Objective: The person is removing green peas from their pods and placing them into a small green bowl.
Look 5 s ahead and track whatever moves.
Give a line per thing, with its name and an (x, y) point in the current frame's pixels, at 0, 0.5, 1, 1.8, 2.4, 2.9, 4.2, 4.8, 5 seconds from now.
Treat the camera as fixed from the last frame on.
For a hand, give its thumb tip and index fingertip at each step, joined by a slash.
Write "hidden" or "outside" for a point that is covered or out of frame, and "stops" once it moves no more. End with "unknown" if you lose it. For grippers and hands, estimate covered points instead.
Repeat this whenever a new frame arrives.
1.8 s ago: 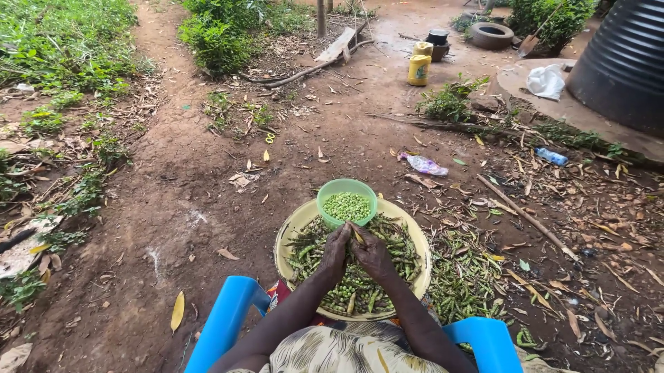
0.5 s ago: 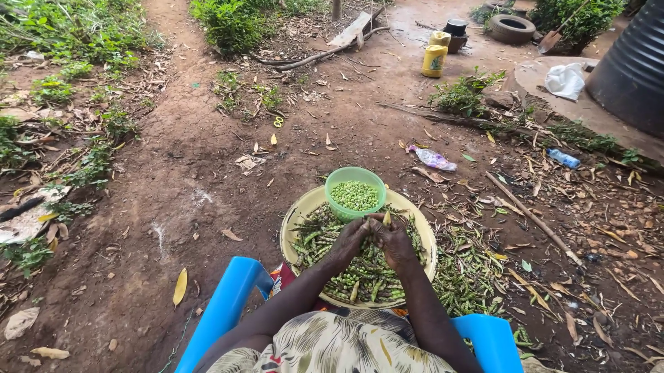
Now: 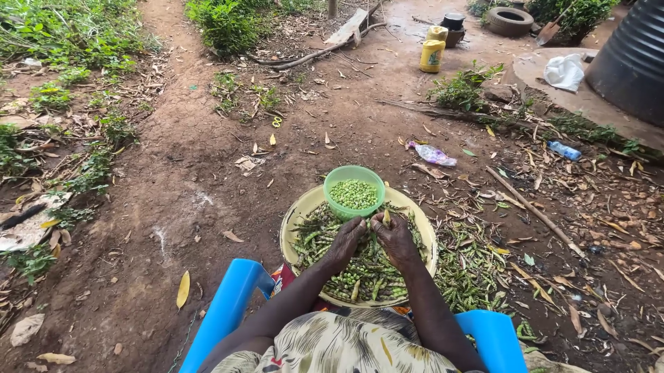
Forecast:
yellowish pea pod: (387, 218) (388, 218) (386, 218) (386, 219) (391, 218) (416, 214) (381, 228) (387, 218) (438, 209)
left hand: (362, 222)/(368, 223) (369, 227)/(369, 231) (366, 226)/(368, 233) (366, 233)/(370, 241) (366, 227)/(374, 239) (346, 218)/(352, 227) (368, 231)/(369, 236) (366, 229)/(360, 238) (365, 228)/(358, 237)
right hand: (371, 222)/(371, 224) (374, 225)/(375, 224) (373, 223)/(373, 225) (371, 221)/(369, 222) (377, 219)/(374, 218) (411, 209)/(417, 205) (371, 235)/(369, 229) (373, 226)/(372, 225) (438, 206)/(434, 203)

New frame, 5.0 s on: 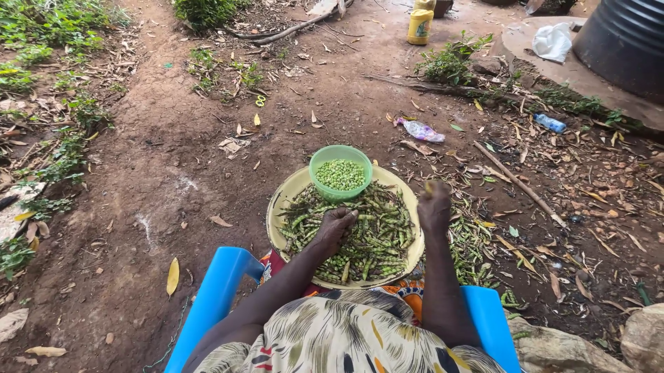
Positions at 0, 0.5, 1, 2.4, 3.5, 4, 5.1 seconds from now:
green pea pod: hidden (361, 208) (361, 206) (354, 209) (349, 203) (347, 204) (353, 206)
left hand: (357, 211)/(350, 221) (349, 207)/(353, 213) (356, 211)/(357, 216) (352, 211)/(352, 215) (346, 199)/(352, 206) (346, 204)/(352, 204) (349, 211)/(351, 210)
right hand: (430, 186)/(426, 182) (362, 214)/(360, 197) (362, 202)/(362, 205) (355, 209)/(353, 204) (356, 210)/(350, 198) (352, 213)/(345, 199) (353, 211)/(354, 203)

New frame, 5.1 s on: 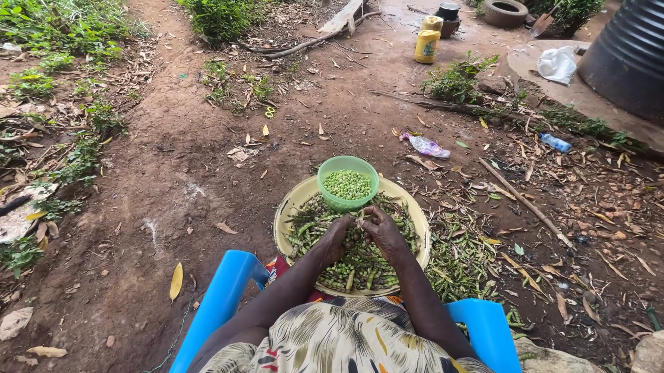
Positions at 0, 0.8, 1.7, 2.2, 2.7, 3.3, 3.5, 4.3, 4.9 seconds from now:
green pea pod: hidden hidden hidden hidden (367, 224) (362, 219) (359, 219) (355, 217) (352, 215)
left hand: (356, 223)/(357, 221) (360, 217)/(362, 222) (341, 208)/(347, 218) (354, 218)/(359, 224) (366, 228)/(368, 234) (360, 225)/(360, 229) (358, 221)/(358, 225) (354, 216)/(363, 219) (351, 215)/(358, 217)
right hand: (359, 222)/(361, 215) (366, 217)/(365, 210) (384, 221)/(389, 224) (384, 234)/(381, 227) (371, 219)/(370, 219) (367, 215)/(363, 216) (362, 220)/(362, 218) (354, 231)/(352, 210) (362, 225)/(354, 211)

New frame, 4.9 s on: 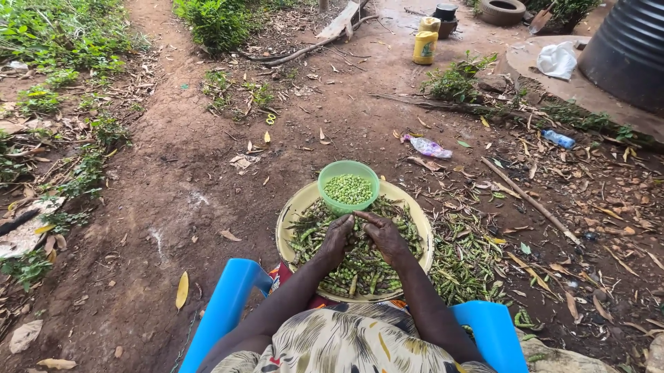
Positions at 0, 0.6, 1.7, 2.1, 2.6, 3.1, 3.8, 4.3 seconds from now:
left hand: (352, 217)/(360, 219) (353, 217)/(356, 218) (357, 230)/(361, 231) (360, 228)/(362, 229) (335, 211)/(350, 220) (361, 226)/(362, 236) (364, 231)/(367, 232) (359, 226)/(360, 227)
right hand: (364, 227)/(355, 214) (357, 229)/(354, 211) (365, 222)/(362, 219) (374, 215)/(372, 213) (369, 245)/(373, 241) (371, 222)/(372, 222) (371, 217)/(370, 217) (364, 221)/(361, 219)

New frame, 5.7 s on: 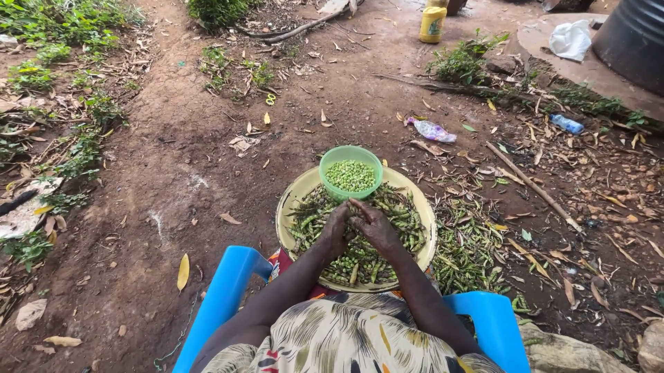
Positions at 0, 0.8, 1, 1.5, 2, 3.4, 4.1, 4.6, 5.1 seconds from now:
green pea pod: (349, 207) (363, 208) (366, 209) hidden hidden hidden hidden hidden hidden
left hand: (350, 203)/(358, 203) (362, 219)/(366, 216) (362, 217)/(368, 220) (351, 201)/(357, 212) (350, 201)/(360, 212) (365, 218)/(369, 224) (367, 216)/(373, 220) (370, 216)/(372, 217) (362, 207)/(365, 207)
right hand: (350, 218)/(349, 197) (368, 205)/(366, 204) (376, 200)/(373, 200) (389, 205)/(391, 197) (372, 228)/(374, 215) (359, 220)/(387, 183) (370, 207)/(372, 203) (373, 207)/(370, 203) (367, 215)/(364, 196)

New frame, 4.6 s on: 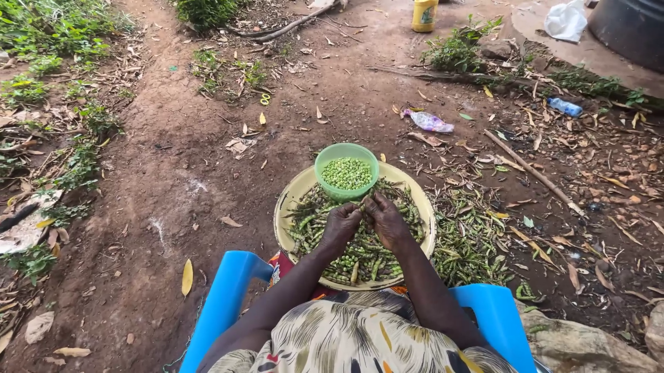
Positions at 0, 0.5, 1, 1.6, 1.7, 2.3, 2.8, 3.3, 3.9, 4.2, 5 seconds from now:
green pea pod: (364, 202) (357, 202) (356, 204) (347, 200) (348, 201) (346, 208) (356, 210) (363, 213) (367, 211) hidden hidden
left hand: (364, 211)/(366, 213) (355, 203)/(358, 203) (356, 203)/(360, 209) (346, 200)/(355, 204) (348, 201)/(357, 206) (348, 204)/(352, 202) (355, 210)/(358, 209) (361, 213)/(366, 218) (355, 215)/(361, 219) (333, 198)/(346, 207) (353, 213)/(352, 207)
right hand: (367, 203)/(364, 199) (360, 211)/(357, 192) (359, 215)/(354, 195) (354, 215)/(348, 193) (352, 216)/(348, 193) (353, 218)/(345, 195) (358, 210)/(354, 207) (365, 206)/(365, 206) (379, 196)/(375, 199) (369, 209)/(371, 212) (359, 220)/(358, 209)

